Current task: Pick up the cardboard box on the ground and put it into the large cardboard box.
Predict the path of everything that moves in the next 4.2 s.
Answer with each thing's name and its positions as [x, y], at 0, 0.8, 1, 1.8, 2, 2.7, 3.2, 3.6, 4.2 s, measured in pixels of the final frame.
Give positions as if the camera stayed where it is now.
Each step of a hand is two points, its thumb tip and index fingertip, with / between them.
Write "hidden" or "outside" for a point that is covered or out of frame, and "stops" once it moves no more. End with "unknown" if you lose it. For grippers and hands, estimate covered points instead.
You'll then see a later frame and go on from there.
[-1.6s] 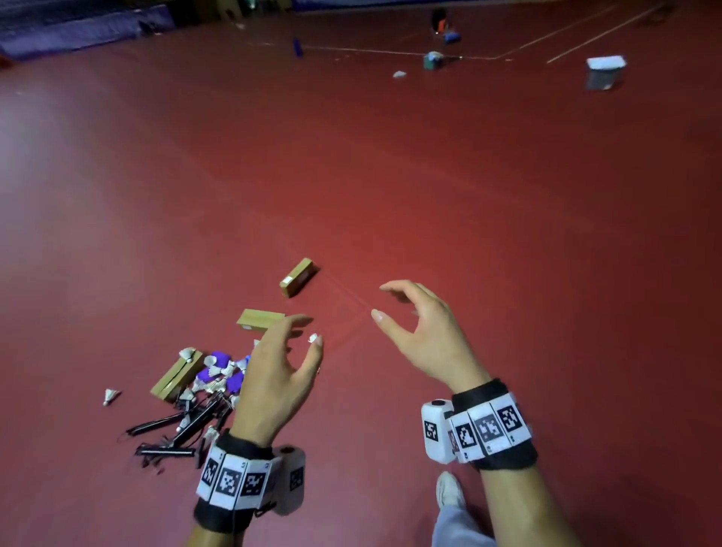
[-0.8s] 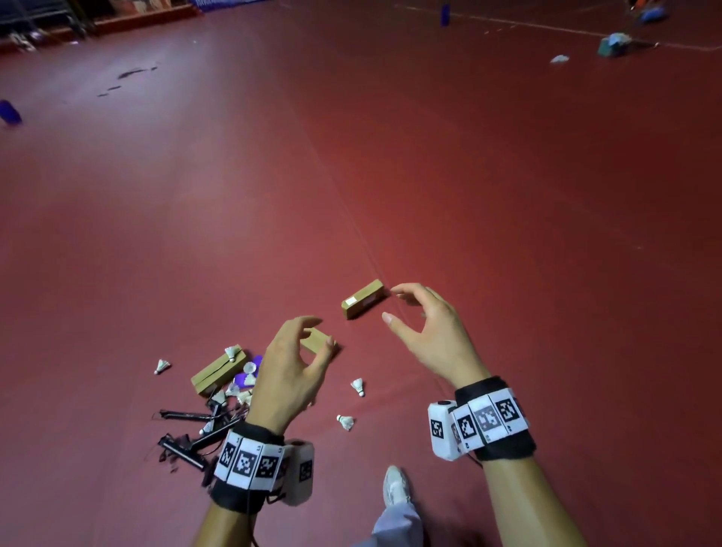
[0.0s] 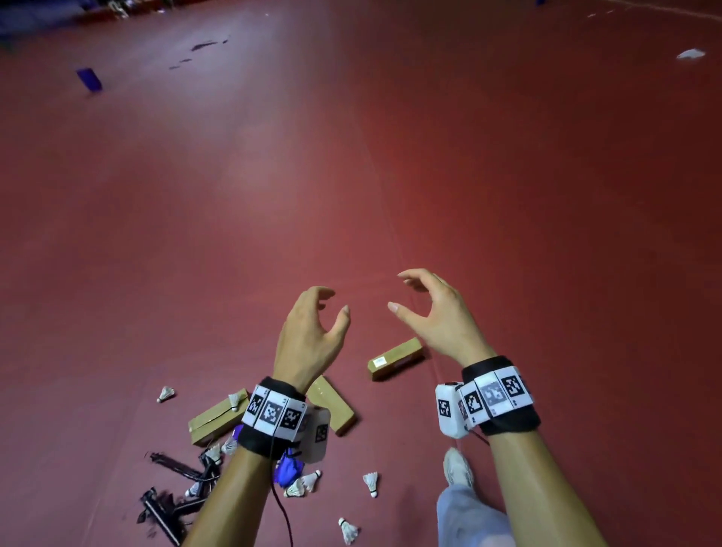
long cardboard box with crumpled end: [396, 358] [396, 358] [396, 358] [394, 358] [388, 355] [338, 268] [343, 247] [288, 360] hidden
long taped cardboard box with barcode label: [331, 405] [331, 405] [331, 405] [328, 401] [337, 391] [301, 287] [311, 262] [250, 405] hidden
left hand: [348, 306]/[335, 293] [316, 298]/[293, 301] [325, 346]/[305, 349] [343, 401]/[333, 422] [346, 394]/[333, 411] [314, 292]/[296, 304] [342, 277]/[308, 274] [304, 393]/[259, 407] unknown
right hand: [392, 308]/[398, 281] [379, 298]/[375, 282] [388, 331]/[382, 315] [382, 369]/[374, 358] [376, 363]/[371, 351] [330, 264]/[340, 255] [329, 248]/[333, 232] [275, 359]/[268, 358] unknown

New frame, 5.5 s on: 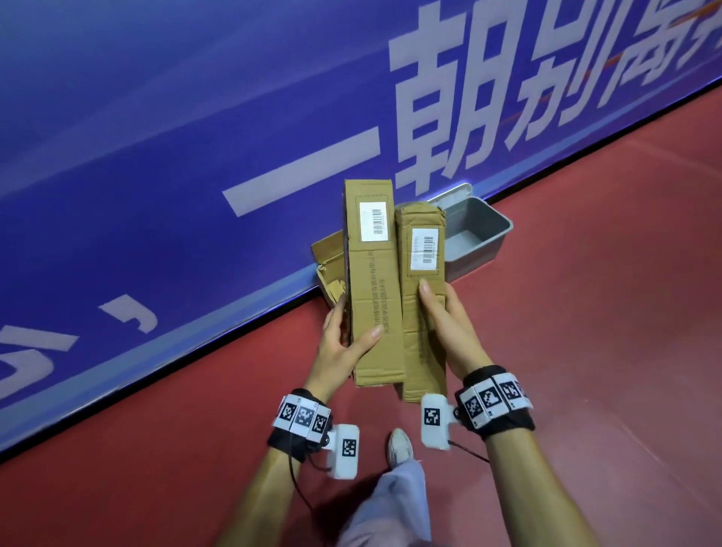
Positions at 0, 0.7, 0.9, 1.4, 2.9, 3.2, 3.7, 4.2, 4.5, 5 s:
long cardboard box with crumpled end: [422, 302] [434, 180] [433, 156] [402, 169] [355, 274] [355, 283] [355, 285] stops
long taped cardboard box with barcode label: [373, 282] [360, 178] [356, 177] [337, 212] [342, 277] [338, 286] stops
left hand: [382, 328]/[352, 291] [371, 188]/[351, 182] [371, 180]/[347, 183] [347, 205]/[336, 218] [344, 285]/[340, 277] [342, 294]/[332, 285] [341, 301]/[339, 285] [340, 304]/[343, 290] [341, 303]/[344, 290] [333, 280]/[333, 272]
right hand: [421, 283]/[420, 280] [439, 171]/[440, 181] [436, 148]/[439, 157] [398, 164]/[405, 170] [349, 265]/[358, 273] [350, 276]/[357, 282] [347, 277]/[357, 280] [338, 279]/[347, 286] [342, 284]/[355, 287] [349, 259]/[354, 258]

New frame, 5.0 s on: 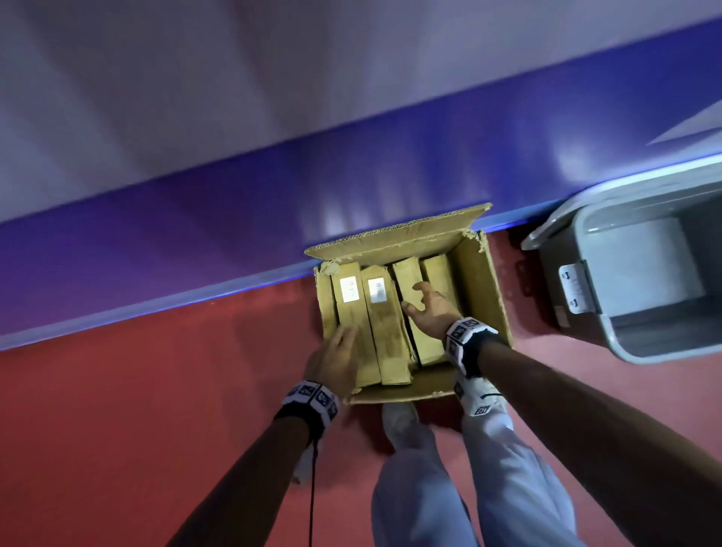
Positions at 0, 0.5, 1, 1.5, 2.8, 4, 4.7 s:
left hand: [348, 360]/[355, 325] [422, 54]/outside unknown

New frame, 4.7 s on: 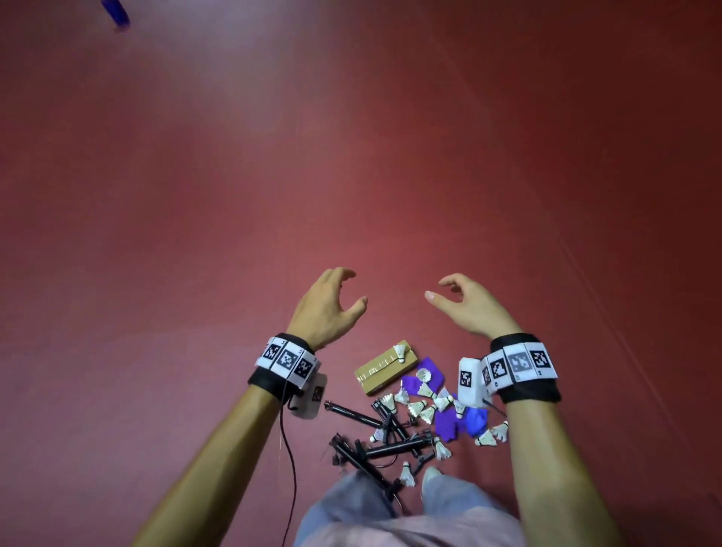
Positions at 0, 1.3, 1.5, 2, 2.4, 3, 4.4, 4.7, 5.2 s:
long taped cardboard box with shipping label: [386, 368] [386, 368] [384, 368] [379, 375] [372, 380] [473, 332] hidden hidden hidden
left hand: [368, 298]/[354, 274] [356, 354]/[353, 347] [368, 362]/[360, 357] [371, 371]/[363, 373] [367, 368]/[362, 363] [428, 346]/[428, 325] unknown
right hand: [426, 295]/[437, 287] [367, 372]/[377, 378] [373, 370]/[384, 382] [376, 365]/[384, 382] [371, 365]/[374, 379] [443, 335]/[476, 356] unknown

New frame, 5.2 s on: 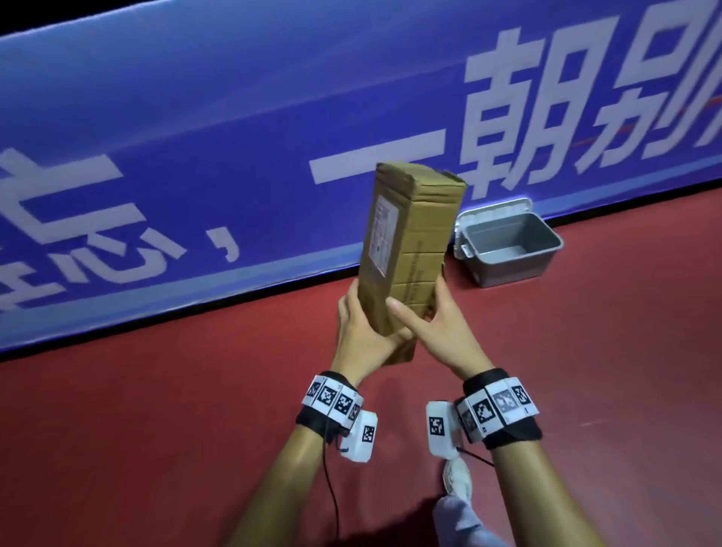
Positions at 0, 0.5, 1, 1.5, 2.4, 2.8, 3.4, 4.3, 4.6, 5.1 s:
long taped cardboard box with shipping label: [406, 259] [443, 157] [407, 126] [399, 124] [411, 245] [411, 257] [401, 278] [406, 253] stops
left hand: [414, 332]/[360, 278] [436, 215]/[395, 176] [388, 164]/[372, 150] [393, 146]/[389, 140] [405, 238]/[408, 241] [405, 251]/[407, 247] [392, 259]/[396, 257] [407, 227]/[412, 225] [427, 156]/[430, 154] [406, 64]/[409, 58]
right hand: [392, 302]/[410, 268] [427, 179]/[446, 161] [393, 142]/[410, 131] [396, 129]/[402, 121] [417, 226]/[417, 224] [413, 249]/[420, 249] [404, 267]/[410, 266] [413, 237]/[419, 240] [428, 166]/[431, 167] [437, 71]/[438, 69]

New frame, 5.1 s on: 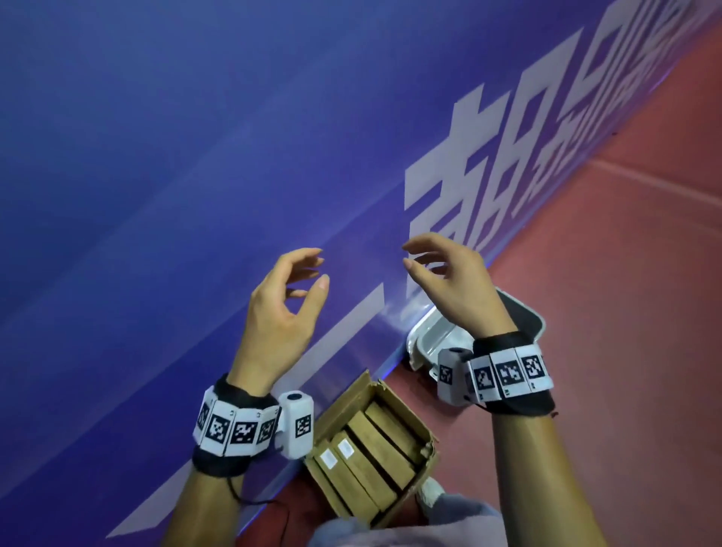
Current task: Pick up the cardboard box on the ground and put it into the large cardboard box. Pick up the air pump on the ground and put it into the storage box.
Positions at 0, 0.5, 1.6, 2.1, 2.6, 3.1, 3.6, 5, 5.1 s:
left hand: [323, 279]/[322, 256] [448, 388]/[456, 355] unknown
right hand: [408, 260]/[405, 251] [530, 428]/[534, 416] unknown

